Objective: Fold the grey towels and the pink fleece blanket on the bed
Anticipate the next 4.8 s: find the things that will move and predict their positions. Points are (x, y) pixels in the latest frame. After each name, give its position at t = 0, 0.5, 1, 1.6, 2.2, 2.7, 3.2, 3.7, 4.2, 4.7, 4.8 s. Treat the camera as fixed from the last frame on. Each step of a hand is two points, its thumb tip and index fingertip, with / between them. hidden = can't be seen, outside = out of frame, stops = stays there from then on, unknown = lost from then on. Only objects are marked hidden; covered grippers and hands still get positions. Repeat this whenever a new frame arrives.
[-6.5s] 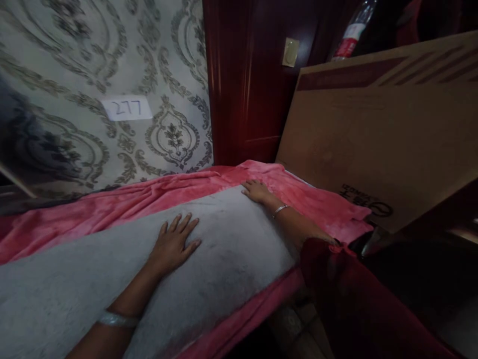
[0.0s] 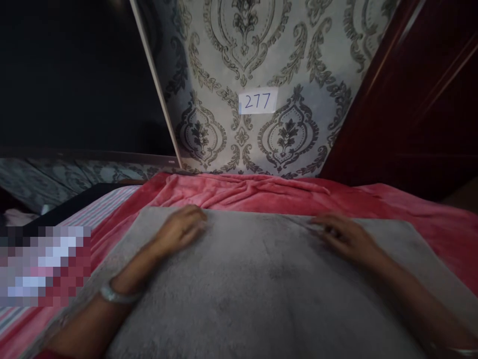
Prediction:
left hand: (199, 224)/(203, 223) (209, 221)/(211, 210) (209, 223)/(209, 211) (188, 250)/(189, 229) (127, 278)/(124, 256) (116, 278)/(112, 260) (102, 276)/(105, 269) (248, 258)/(246, 249) (259, 270)/(255, 267) (256, 272)/(252, 271) (257, 273)/(252, 272)
right hand: (321, 231)/(312, 225) (298, 234)/(290, 221) (303, 242)/(299, 226) (314, 266)/(309, 242) (310, 269)/(305, 243) (312, 273)/(304, 244) (309, 266)/(303, 240) (252, 237)/(248, 232) (250, 246)/(252, 237) (250, 248)/(250, 241) (249, 248)/(250, 241)

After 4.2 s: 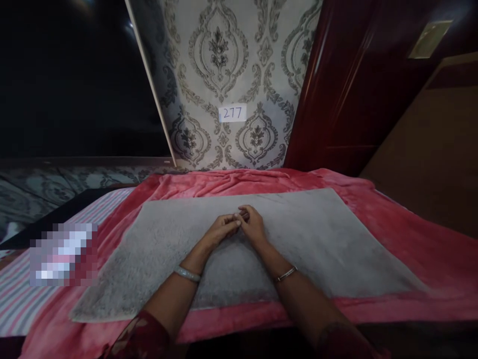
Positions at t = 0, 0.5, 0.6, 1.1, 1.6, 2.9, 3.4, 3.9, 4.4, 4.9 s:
grey towel: (245, 244) (245, 244) (245, 244) (245, 244) (245, 244) (245, 244) (245, 244) (245, 244) (257, 248) (272, 242)
left hand: (243, 221)/(241, 226) (241, 223)/(239, 228) (242, 223)/(239, 228) (242, 227)/(240, 230) (243, 229)/(240, 230) (139, 256)/(139, 240) (123, 248)/(118, 256) (125, 250)/(121, 244) (187, 218)/(191, 203) (231, 238)/(240, 225)
right hand: (237, 214)/(238, 210) (237, 216)/(237, 212) (236, 216)/(236, 213) (236, 215)/(237, 213) (236, 215)/(237, 213) (240, 220)/(238, 220) (239, 220)/(237, 220) (239, 219)/(236, 221) (239, 217)/(236, 218) (242, 212)/(236, 211)

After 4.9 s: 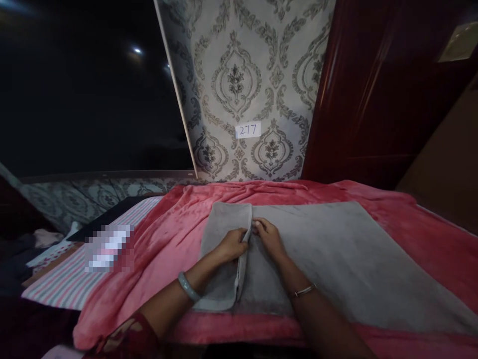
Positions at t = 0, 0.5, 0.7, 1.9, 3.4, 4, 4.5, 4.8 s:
left hand: (245, 246)/(254, 234) (245, 227)/(246, 223) (221, 217)/(220, 212) (221, 230)/(219, 220) (247, 282)/(244, 252) (245, 284)/(245, 253) (244, 284)/(246, 255) (232, 233)/(240, 223)
right hand: (256, 222)/(250, 220) (254, 225)/(256, 213) (256, 228)/(253, 214) (269, 233)/(270, 216) (255, 278)/(252, 252) (245, 253)/(242, 234) (250, 223)/(253, 211) (234, 232)/(231, 216)

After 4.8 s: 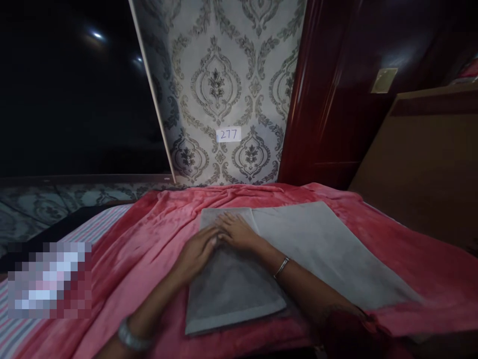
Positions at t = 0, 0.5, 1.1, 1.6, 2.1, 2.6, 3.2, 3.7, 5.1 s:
left hand: (218, 241)/(224, 230) (219, 218)/(227, 218) (223, 220)/(228, 218) (249, 218)/(254, 214) (249, 219)/(254, 214) (231, 219)/(236, 213) (224, 225)/(229, 218) (232, 222)/(236, 214) (261, 236)/(262, 223)
right hand: (218, 240)/(214, 223) (213, 253)/(207, 233) (234, 348)/(205, 322) (237, 265)/(227, 242) (254, 333)/(228, 296) (219, 294)/(206, 270) (211, 354)/(187, 316) (234, 291)/(222, 268) (343, 248)/(337, 232)

